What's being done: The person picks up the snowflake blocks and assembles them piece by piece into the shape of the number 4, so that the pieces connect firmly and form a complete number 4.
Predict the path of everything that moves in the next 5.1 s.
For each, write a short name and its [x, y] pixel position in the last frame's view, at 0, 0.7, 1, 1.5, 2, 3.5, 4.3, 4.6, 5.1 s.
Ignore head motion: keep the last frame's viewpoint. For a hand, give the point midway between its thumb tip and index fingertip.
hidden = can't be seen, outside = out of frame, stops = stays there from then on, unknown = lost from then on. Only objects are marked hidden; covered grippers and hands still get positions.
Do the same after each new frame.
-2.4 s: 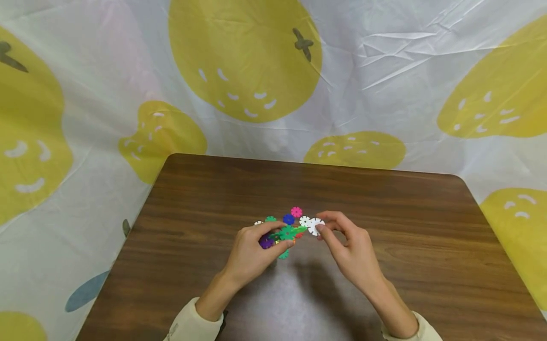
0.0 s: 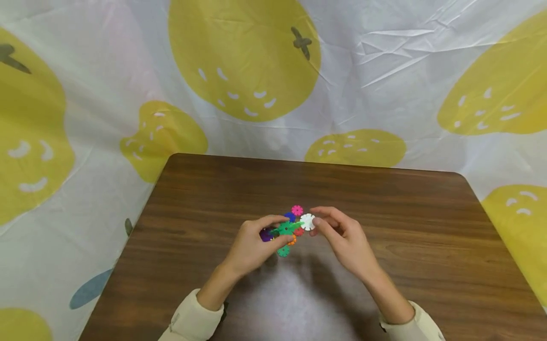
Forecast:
right hand: [314, 215] [331, 209] [327, 215] [317, 219] [307, 219] [329, 213] [327, 213] [324, 214] [320, 217]

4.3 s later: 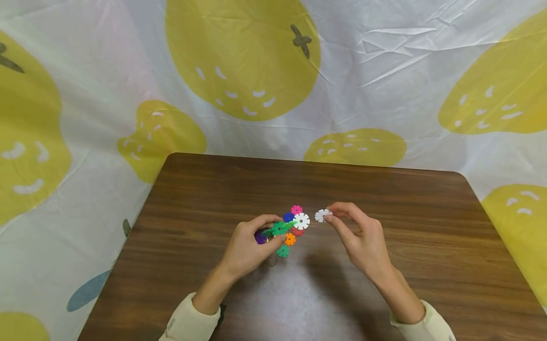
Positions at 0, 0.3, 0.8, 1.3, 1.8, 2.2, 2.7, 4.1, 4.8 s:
multicolored chain of snowflake blocks: [279, 228] [279, 228] [280, 230] [279, 232] [278, 233] [277, 233] [274, 230] [279, 205] [255, 209]
white snowflake block: [301, 221] [301, 222] [303, 223] [303, 225] [301, 225] [300, 226] [297, 226] [294, 220] [272, 220]
grayish-white snowflake block: [323, 216] [319, 217] [315, 219] [314, 221] [312, 222] [310, 222] [308, 223] [299, 224] [281, 224]
left hand: [287, 228] [287, 228] [288, 229] [289, 231] [288, 231] [287, 232] [284, 229] [278, 220] [281, 225]
right hand: [327, 213] [324, 215] [320, 218] [318, 219] [316, 218] [314, 219] [310, 220] [305, 223] [307, 213]

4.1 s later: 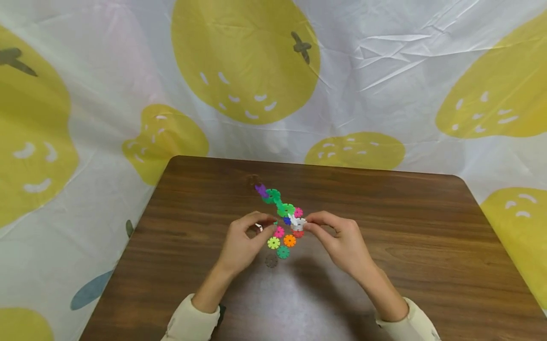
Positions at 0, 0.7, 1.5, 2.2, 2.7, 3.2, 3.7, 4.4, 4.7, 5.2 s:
multicolored chain of snowflake blocks: [279, 206] [255, 209] [254, 209] [256, 209] [255, 210] [257, 210] [259, 210] [262, 210] [265, 210] [270, 213]
white snowflake block: [294, 220] [272, 220] [271, 221] [272, 220] [272, 221] [273, 221] [275, 221] [279, 222] [282, 222] [284, 224]
grayish-white snowflake block: [299, 224] [281, 224] [279, 223] [280, 224] [280, 223] [281, 224] [283, 225] [288, 226] stops
red snowflake block: [298, 233] [298, 233] [298, 233] [296, 230] [303, 230] [308, 226] [314, 220] [314, 215] [308, 216] [296, 215]
left hand: [279, 221] [281, 225] [278, 224] [279, 224] [278, 225] [279, 225] [281, 226] [287, 227] stops
right hand: [305, 223] [307, 214] [316, 220] [298, 228] [302, 231] [308, 225] [313, 219] [316, 211] [311, 211] [299, 214]

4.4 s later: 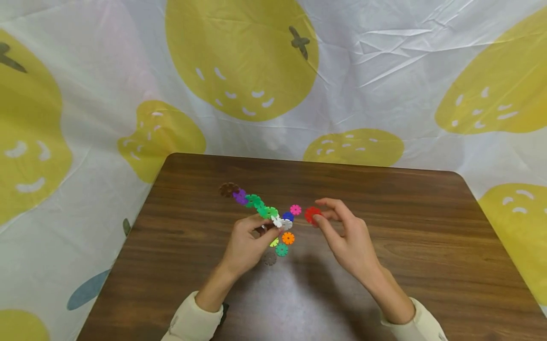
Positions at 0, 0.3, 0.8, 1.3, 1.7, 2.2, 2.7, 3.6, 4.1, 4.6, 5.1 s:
multicolored chain of snowflake blocks: [261, 208] [263, 209] [269, 211] [278, 216] [279, 216] [275, 216] [269, 213] [264, 214] [263, 212] [267, 215] [268, 213]
red snowflake block: [313, 216] [307, 217] [295, 215] [292, 216] [291, 216] [289, 217] [284, 217] [281, 217] [280, 214] [284, 215] [284, 218]
right hand: [315, 210] [310, 210] [298, 212] [296, 215] [293, 216] [291, 216] [314, 205] [312, 224] [295, 230] [291, 234] [303, 233]

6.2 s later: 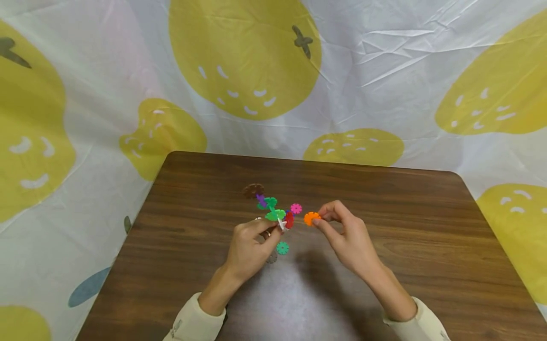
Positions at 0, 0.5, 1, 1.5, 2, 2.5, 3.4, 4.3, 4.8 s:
orange snowflake block: [312, 219] [312, 216] [305, 215] [300, 215] [298, 214] [291, 211] stops
right hand: [317, 217] [318, 214] [310, 213] [305, 215] [303, 214] [318, 211] [308, 234] [292, 242] [286, 244]

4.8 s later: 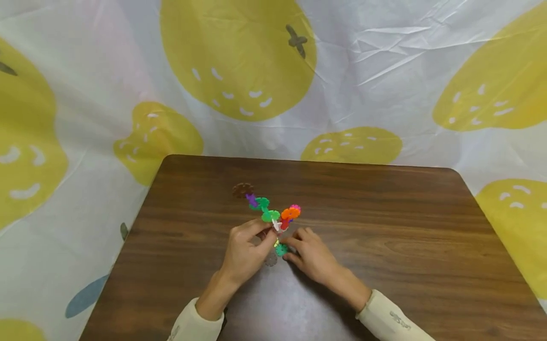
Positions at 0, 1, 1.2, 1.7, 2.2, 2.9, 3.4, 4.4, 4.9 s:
multicolored chain of snowflake blocks: [267, 213] [267, 212] [267, 212] [274, 211] [280, 212] [281, 212] [281, 214] [274, 218] [267, 210]
white snowflake block: [276, 225] [276, 225] [277, 226] [284, 225] [288, 224] [289, 223] [289, 224] [286, 222] [278, 215]
grayish-white snowflake block: [279, 227] [279, 227] [280, 228] [287, 227] [291, 226] [291, 224] [292, 224] hidden hidden
red snowflake block: [285, 224] [284, 223] [285, 224] [292, 223] [297, 223] [297, 222] [298, 223] [293, 219] [286, 217]
orange snowflake block: [290, 214] [290, 214] [291, 214] [298, 214] [303, 214] [303, 214] [301, 214] [294, 211] [287, 208]
green snowflake block: [281, 249] [293, 246] [297, 241] [307, 226] [322, 207] [317, 201] [313, 202] [303, 201] [296, 199]
left hand: [280, 226] [279, 225] [281, 225] [285, 225] [291, 224] [290, 224] [290, 225] [287, 216] [285, 210]
right hand: [285, 245] [299, 241] [303, 236] [312, 220] [322, 204] [317, 200] [313, 201] [305, 200] [296, 199]

